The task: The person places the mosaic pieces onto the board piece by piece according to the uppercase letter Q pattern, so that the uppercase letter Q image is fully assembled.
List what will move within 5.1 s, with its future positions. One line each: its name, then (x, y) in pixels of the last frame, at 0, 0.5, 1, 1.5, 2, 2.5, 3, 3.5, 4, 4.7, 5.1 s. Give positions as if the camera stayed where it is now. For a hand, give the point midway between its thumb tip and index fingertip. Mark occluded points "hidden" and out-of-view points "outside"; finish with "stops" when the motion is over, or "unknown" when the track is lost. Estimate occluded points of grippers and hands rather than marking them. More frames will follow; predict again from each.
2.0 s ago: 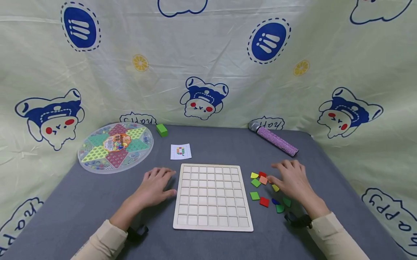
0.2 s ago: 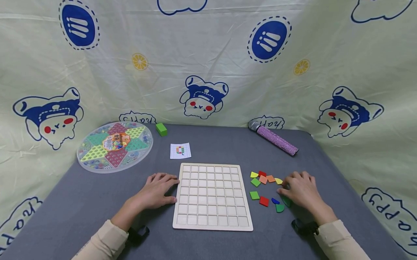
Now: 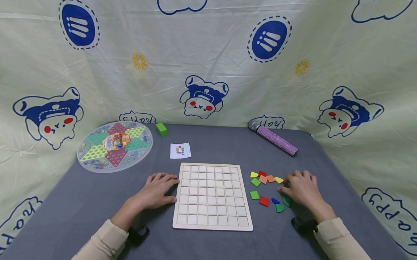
yellow quarter-circle tile: (279, 180) (279, 179) (279, 179) (279, 179) (279, 177) (261, 174) (239, 173) (218, 173) (208, 173) (205, 174) (204, 175)
right hand: (286, 187) (286, 182) (287, 182) (287, 182) (286, 178) (270, 175) (248, 174) (227, 173) (217, 172) (214, 173) (213, 174)

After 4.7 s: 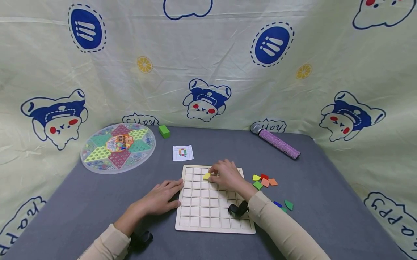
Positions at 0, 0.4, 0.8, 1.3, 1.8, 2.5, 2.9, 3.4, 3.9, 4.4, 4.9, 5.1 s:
orange square tile: (265, 183) (265, 183) (265, 183) (265, 183) (265, 183) hidden hidden (268, 187) (270, 188) stops
right hand: (216, 176) (215, 177) (214, 178) (215, 176) (231, 174) (258, 172) (266, 173) (268, 176) stops

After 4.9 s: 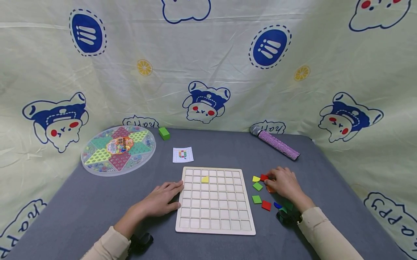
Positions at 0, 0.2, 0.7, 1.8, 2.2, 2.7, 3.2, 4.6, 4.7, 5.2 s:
red square tile: (264, 178) (262, 176) (253, 174) (223, 175) (215, 176) (216, 183) (218, 183) (213, 179) stops
right hand: (271, 178) (270, 177) (261, 175) (231, 176) (224, 176) (223, 179) (225, 182) (221, 180) (222, 179) (234, 174)

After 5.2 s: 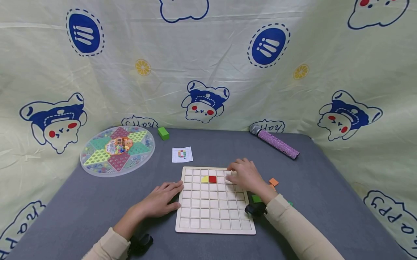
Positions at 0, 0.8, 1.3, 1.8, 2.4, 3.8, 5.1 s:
yellow quarter-circle tile: hidden hidden (255, 176) (257, 176) (256, 176) (236, 176) (221, 178)
right hand: (233, 173) (254, 172) (259, 173) (264, 175) (262, 176) (241, 176) (225, 178)

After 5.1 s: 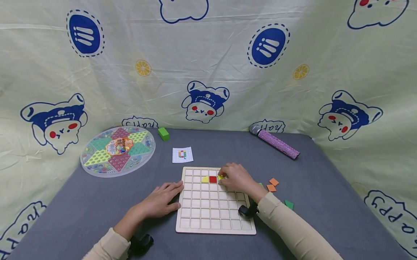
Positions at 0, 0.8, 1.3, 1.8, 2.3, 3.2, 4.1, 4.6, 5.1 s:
light green square tile: (257, 199) (257, 199) (257, 199) (257, 199) (257, 199) (257, 198) (256, 200) (251, 195) (236, 187)
right hand: (225, 178) (225, 179) (230, 177) (244, 180) (256, 188) (263, 198) (265, 200) (259, 195) (245, 187)

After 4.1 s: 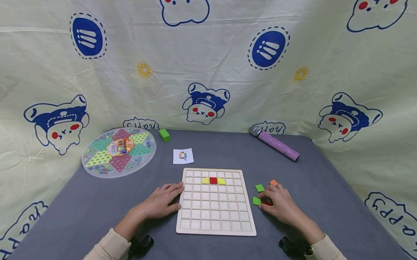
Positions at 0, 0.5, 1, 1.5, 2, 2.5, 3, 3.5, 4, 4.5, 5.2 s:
light green square tile: (257, 201) (251, 196) (236, 188) (227, 185) (223, 185) stops
right hand: (265, 201) (259, 196) (245, 188) (236, 185) (231, 185) (231, 186) (230, 187) (230, 188) (235, 184) (250, 181) (265, 185)

